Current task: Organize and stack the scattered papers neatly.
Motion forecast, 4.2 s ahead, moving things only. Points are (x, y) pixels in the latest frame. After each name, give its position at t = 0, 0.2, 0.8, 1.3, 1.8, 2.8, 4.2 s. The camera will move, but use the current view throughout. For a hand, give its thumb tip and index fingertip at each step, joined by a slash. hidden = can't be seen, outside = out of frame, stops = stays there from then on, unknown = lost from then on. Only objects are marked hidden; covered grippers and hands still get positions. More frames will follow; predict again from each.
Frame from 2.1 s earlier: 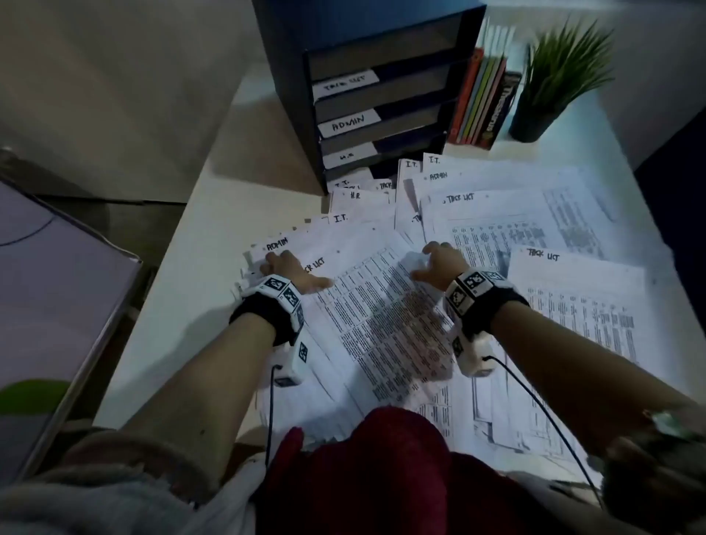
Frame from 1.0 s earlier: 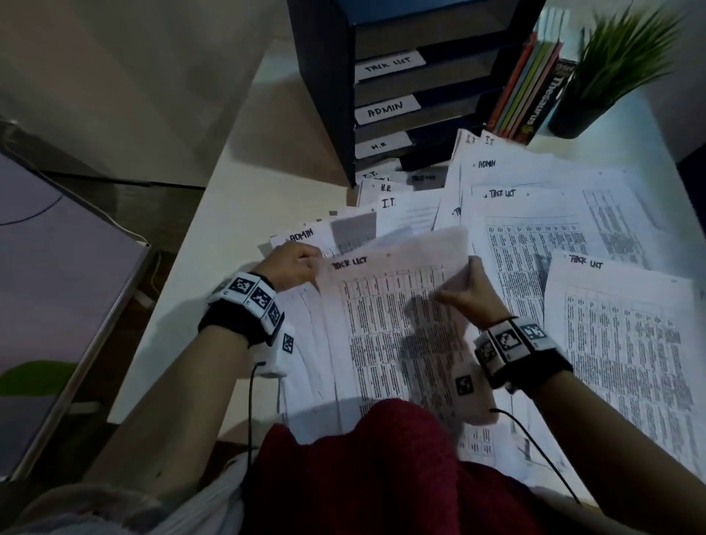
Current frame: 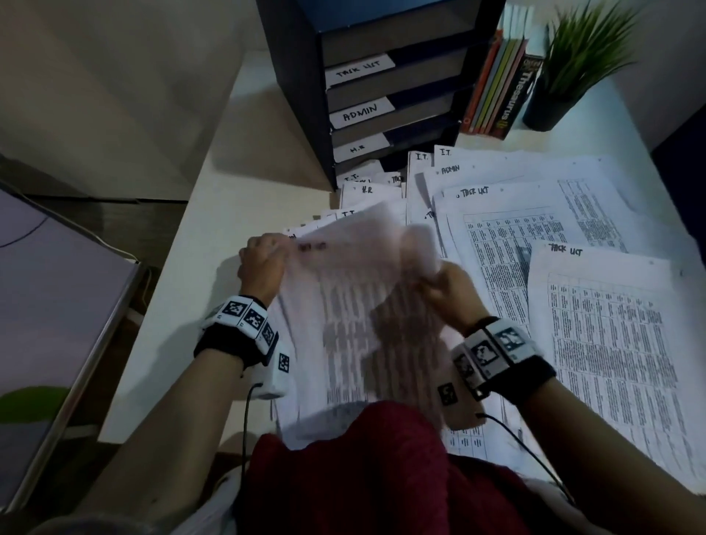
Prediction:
paper stack of Task List and Admin tables: (364, 320) (449, 269) (461, 322) (436, 324) (433, 324) (388, 313) (690, 236)
printed sheets headed Admin: hidden (386, 379) (341, 322) (330, 309) (311, 244) hidden hidden
left hand: (284, 247)/(287, 241) (313, 251)/(302, 249) (295, 273)/(287, 256) (302, 276)/(271, 262) (255, 198)/(246, 215) (361, 266)/(339, 259) (497, 277)/(497, 275)
right hand: (413, 279)/(416, 283) (520, 251)/(512, 259) (522, 294)/(524, 303) (497, 297)/(499, 293) (498, 308)/(503, 285) (449, 306)/(450, 286) outside

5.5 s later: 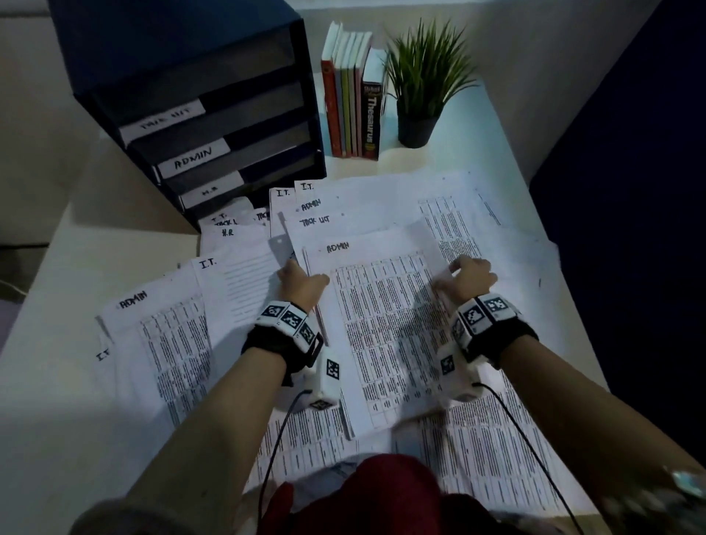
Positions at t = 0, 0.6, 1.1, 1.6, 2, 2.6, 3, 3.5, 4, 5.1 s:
paper stack of Task List and Admin tables: (386, 325) (379, 326) (330, 265) (335, 222) (353, 373) (363, 272) (334, 277) (337, 266) (167, 325) (152, 369)
left hand: (325, 277)/(302, 266) (311, 275)/(315, 267) (262, 207)/(244, 200) (229, 147)/(227, 155) (315, 293)/(287, 292) (291, 260)/(286, 251) (253, 241)/(241, 226) (276, 283)/(273, 273) (105, 305)/(107, 297) (303, 310)/(300, 311)
right hand: (438, 278)/(450, 269) (396, 281)/(381, 283) (460, 297)/(458, 304) (456, 281)/(461, 296) (475, 322)/(464, 342) (415, 269)/(429, 243) (435, 221)/(496, 181) (408, 275)/(413, 254) (254, 322)/(261, 297) (382, 312)/(406, 281)

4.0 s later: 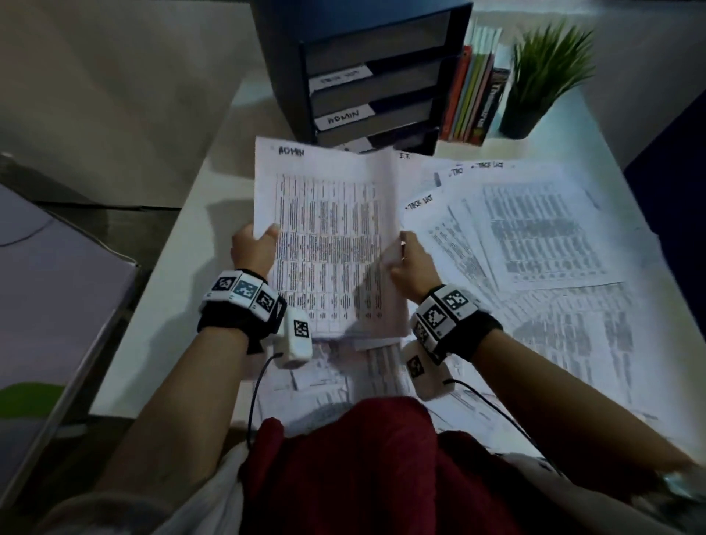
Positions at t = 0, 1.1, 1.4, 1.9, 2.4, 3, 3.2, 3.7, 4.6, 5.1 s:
paper stack of Task List and Admin tables: (329, 243) (294, 286) stops
paper stack headed Task List: (535, 232) (523, 227) (482, 240) (462, 230) (467, 154) (520, 259) (546, 263) (592, 236) outside (559, 212)
left hand: (275, 222)/(268, 221) (420, 259)/(424, 255) (453, 250)/(440, 248) (409, 175)/(379, 197) (401, 142)/(379, 140) (456, 240)/(446, 239) (490, 243)/(480, 241) (558, 238)/(539, 229) (579, 83)/(561, 68) (476, 190)/(466, 177)
right hand: (395, 253)/(397, 236) (485, 273)/(509, 249) (547, 236)/(541, 231) (429, 255)/(425, 267) (557, 271)/(608, 271) (579, 279)/(632, 287) (586, 255)/(603, 285) (571, 277)/(590, 286) outside (599, 209)/(635, 186)

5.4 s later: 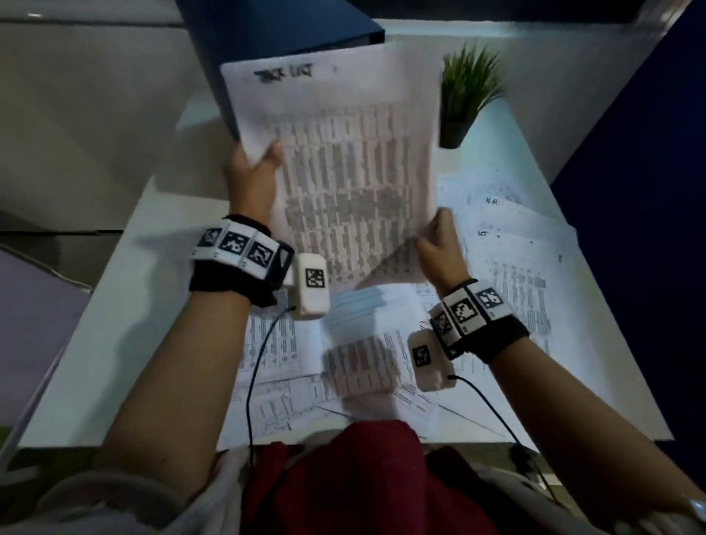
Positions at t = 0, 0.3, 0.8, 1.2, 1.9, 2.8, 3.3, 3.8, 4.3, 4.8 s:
paper stack headed Task List: (342, 176) (242, 256) (242, 303) (218, 302) stops
paper stack headed I.T.: (351, 246) (351, 246) (351, 246) (345, 268) (434, 241) (418, 114) (476, 277) (495, 277) (573, 152) (584, 156)
left hand: (277, 142)/(264, 133) (181, 216)/(180, 217) (189, 277)/(175, 281) (310, 279)/(311, 255) (334, 265)/(310, 254) (350, 79)/(339, 75) (427, 265)/(401, 261) (469, 266)/(421, 249) (460, 244)/(429, 250) (505, 144)/(486, 166)
right hand: (417, 241)/(428, 229) (324, 303)/(327, 302) (312, 307)/(323, 299) (366, 271)/(398, 270) (466, 254)/(480, 256) (470, 284)/(484, 269) (547, 290)/(579, 316) (529, 279)/(530, 265) (637, 157)/(651, 146) (619, 186)/(633, 162)

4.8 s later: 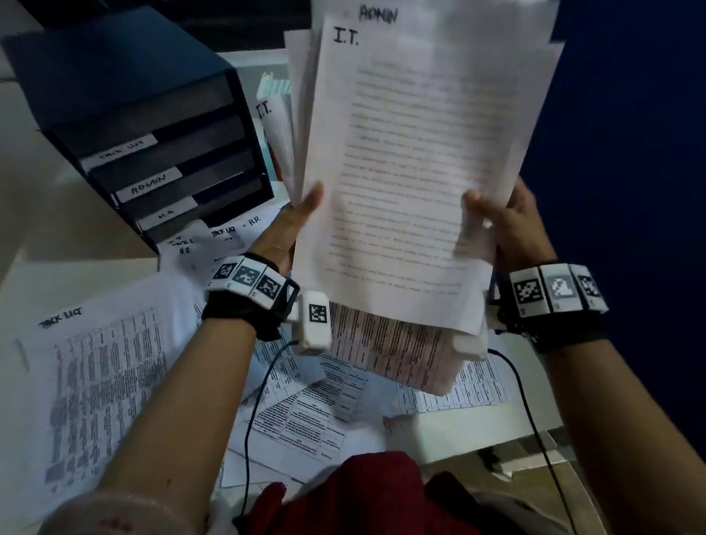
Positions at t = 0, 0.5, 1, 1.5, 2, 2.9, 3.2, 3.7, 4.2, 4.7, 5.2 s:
paper stack headed I.T.: (414, 176) (356, 119) (278, 190) (265, 274) (255, 311) (268, 340) (272, 341) (268, 343) (276, 326) (215, 185) (204, 269)
faintly printed I.T. sheet: hidden hidden hidden hidden hidden (282, 235) (311, 149) (292, 311) (282, 304) hidden hidden
left hand: (334, 177)/(346, 192) (273, 147)/(264, 147) (214, 170)/(199, 165) (217, 261)/(209, 243) (197, 283)/(194, 291) (206, 310)/(207, 323) (203, 325)/(202, 329) (210, 297)/(201, 316) (243, 312)/(208, 319) (167, 225)/(174, 222) (147, 263)/(151, 242)
right hand: (464, 196)/(468, 172) (428, 157)/(453, 124) (367, 194)/(373, 180) (333, 269)/(349, 267) (329, 252)/(329, 266) (324, 184)/(316, 176) (400, 178)/(399, 159) (343, 342)/(347, 322) (321, 300)/(344, 305) (270, 217)/(280, 188) (280, 247)/(297, 205)

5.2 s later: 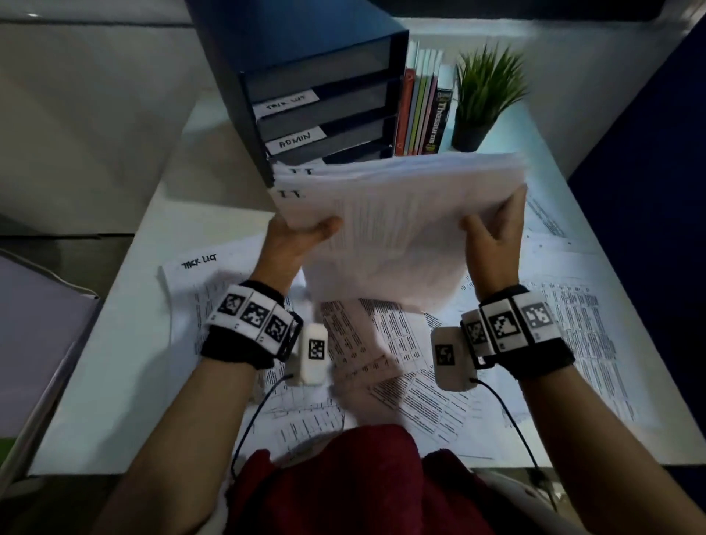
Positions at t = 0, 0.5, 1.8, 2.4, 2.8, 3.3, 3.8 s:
paper stack headed I.T.: (392, 232) (270, 234) (204, 335) (174, 313) (193, 328) (197, 329) (205, 325)
paper stack headed Admin: hidden hidden (334, 301) (326, 315) (332, 311) (362, 278) (392, 337)
left hand: (352, 216)/(332, 196) (202, 198)/(199, 205) (300, 323)/(259, 273) (211, 295)/(185, 251) (279, 305)/(265, 279) (294, 319)/(271, 277) (338, 316)/(326, 307)
right hand: (460, 221)/(484, 182) (345, 257)/(351, 259) (316, 317)/(331, 316) (372, 312)/(394, 303) (356, 303)/(417, 304) (405, 282)/(415, 278) (428, 338)/(441, 313)

